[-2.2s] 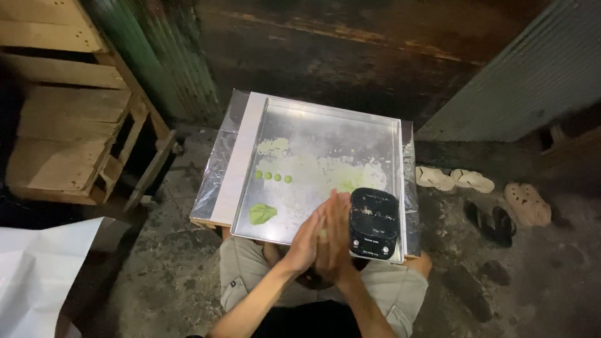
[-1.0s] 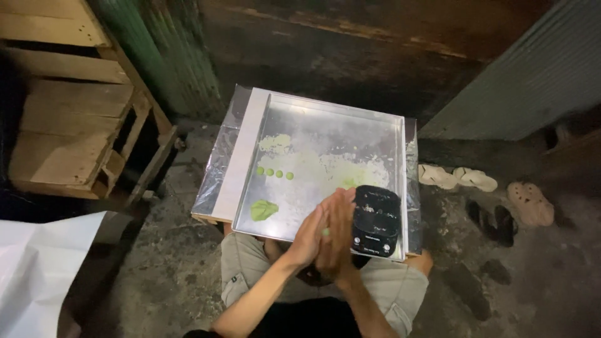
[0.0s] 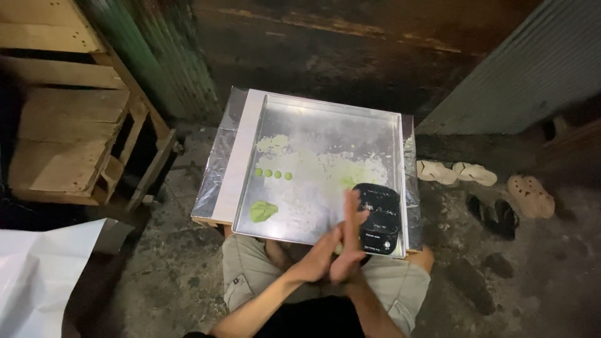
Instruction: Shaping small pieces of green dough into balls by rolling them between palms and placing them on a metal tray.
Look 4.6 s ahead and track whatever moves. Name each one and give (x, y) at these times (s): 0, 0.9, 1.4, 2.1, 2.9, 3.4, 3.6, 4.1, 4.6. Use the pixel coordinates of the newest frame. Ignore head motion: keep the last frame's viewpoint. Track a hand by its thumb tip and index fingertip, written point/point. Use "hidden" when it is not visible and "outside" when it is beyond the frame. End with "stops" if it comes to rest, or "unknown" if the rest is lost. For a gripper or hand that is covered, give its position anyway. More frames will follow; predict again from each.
left hand: (336, 231)/(361, 217) (336, 237)/(351, 218) (330, 227)/(349, 217) (341, 238)/(355, 212) (336, 227)/(353, 205) (341, 236)/(363, 225) (319, 219)/(346, 204) (339, 238)/(354, 220) (351, 250)/(356, 209)
right hand: (343, 234)/(351, 194) (347, 245)/(351, 198) (341, 229)/(353, 194) (337, 236)/(336, 198) (335, 223)/(337, 190) (341, 232)/(340, 197) (340, 236)/(340, 202) (344, 246)/(344, 211) (346, 242)/(346, 206)

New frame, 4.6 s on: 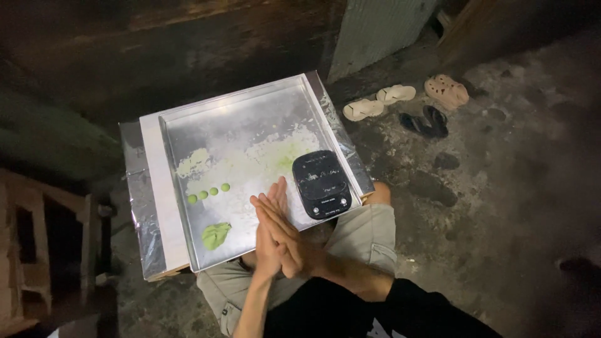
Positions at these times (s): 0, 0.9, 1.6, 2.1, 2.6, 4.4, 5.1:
left hand: (285, 233)/(274, 191) (274, 252)/(256, 196) (241, 215)/(264, 189) (254, 223)/(270, 198) (271, 240)/(264, 199) (274, 229)/(287, 208) (276, 224)/(285, 197)
right hand: (274, 230)/(259, 196) (268, 221)/(261, 189) (269, 231)/(256, 200) (265, 247)/(247, 214) (280, 228)/(262, 191) (277, 224)/(265, 190) (276, 238)/(262, 196)

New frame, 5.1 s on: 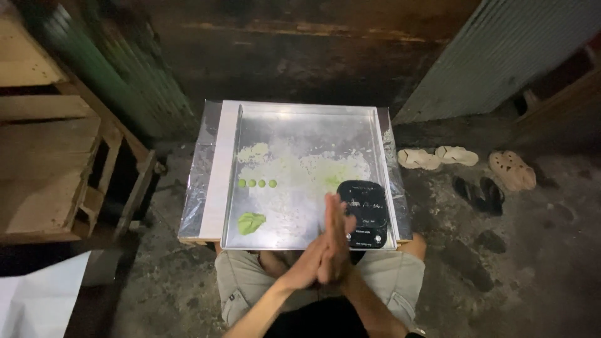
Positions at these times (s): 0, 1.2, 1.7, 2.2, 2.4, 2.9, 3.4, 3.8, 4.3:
left hand: (327, 237)/(340, 215) (322, 240)/(330, 211) (312, 227)/(329, 211) (313, 227)/(335, 216) (304, 221)/(320, 197) (324, 239)/(335, 209) (314, 232)/(332, 215) (317, 248)/(323, 212) (316, 234)/(338, 223)
right hand: (326, 248)/(325, 205) (313, 236)/(316, 202) (317, 235)/(316, 198) (322, 225)/(325, 193) (322, 234)/(325, 199) (315, 239)/(319, 204) (317, 241)/(321, 206) (316, 250)/(310, 205) (320, 231)/(323, 196)

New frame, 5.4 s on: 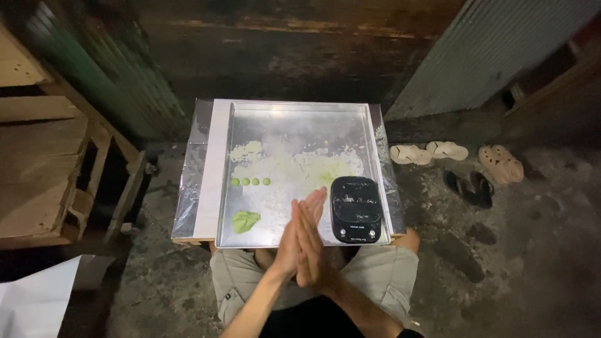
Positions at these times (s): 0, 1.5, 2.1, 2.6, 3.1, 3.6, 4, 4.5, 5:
left hand: (297, 221)/(313, 194) (319, 230)/(330, 200) (285, 221)/(310, 202) (298, 231)/(303, 199) (315, 228)/(321, 202) (315, 229)/(336, 213) (316, 228)/(331, 210) (313, 230)/(331, 213) (300, 219)/(319, 201)
right hand: (316, 222)/(320, 188) (317, 227)/(320, 191) (301, 237)/(297, 205) (295, 259)/(284, 221) (321, 240)/(322, 191) (320, 225)/(322, 193) (323, 247)/(326, 195) (320, 233)/(321, 193) (309, 235)/(306, 201)

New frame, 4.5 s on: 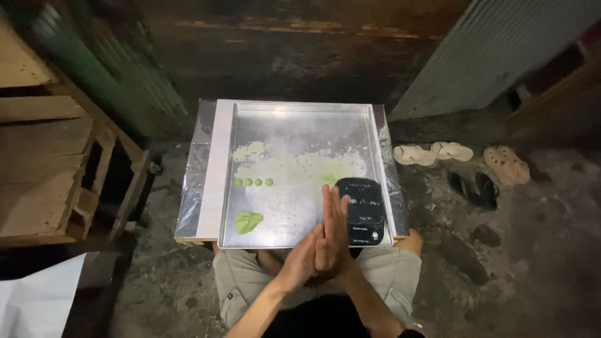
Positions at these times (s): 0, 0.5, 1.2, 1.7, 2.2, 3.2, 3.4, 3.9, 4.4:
left hand: (315, 237)/(333, 220) (302, 225)/(321, 208) (320, 240)/(329, 214) (314, 233)/(335, 218) (308, 224)/(333, 210) (302, 226)/(317, 206) (312, 234)/(329, 213) (302, 227)/(326, 220) (300, 227)/(318, 206)
right hand: (322, 240)/(323, 200) (310, 242)/(308, 208) (316, 243)/(317, 204) (315, 239)/(313, 203) (315, 237)/(312, 201) (306, 247)/(303, 209) (312, 233)/(310, 200) (312, 239)/(315, 208) (308, 236)/(314, 203)

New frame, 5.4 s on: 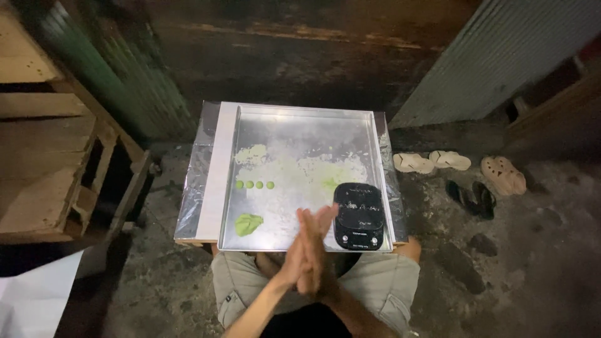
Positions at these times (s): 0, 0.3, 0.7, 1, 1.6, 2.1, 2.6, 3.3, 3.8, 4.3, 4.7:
left hand: (312, 232)/(326, 205) (299, 224)/(321, 208) (300, 226)/(322, 204) (311, 231)/(331, 215) (309, 235)/(325, 202) (301, 219)/(322, 204) (313, 232)/(329, 219) (314, 216)/(331, 201) (310, 231)/(327, 213) (308, 225)/(334, 208) (309, 228)/(330, 213)
right hand: (311, 243)/(317, 207) (308, 252)/(308, 217) (312, 243)/(316, 206) (321, 236)/(326, 199) (326, 233)/(329, 198) (308, 257)/(305, 218) (318, 240)/(324, 203) (319, 243)/(321, 204) (319, 258)/(311, 208) (317, 248)/(314, 205) (320, 245)/(317, 201)

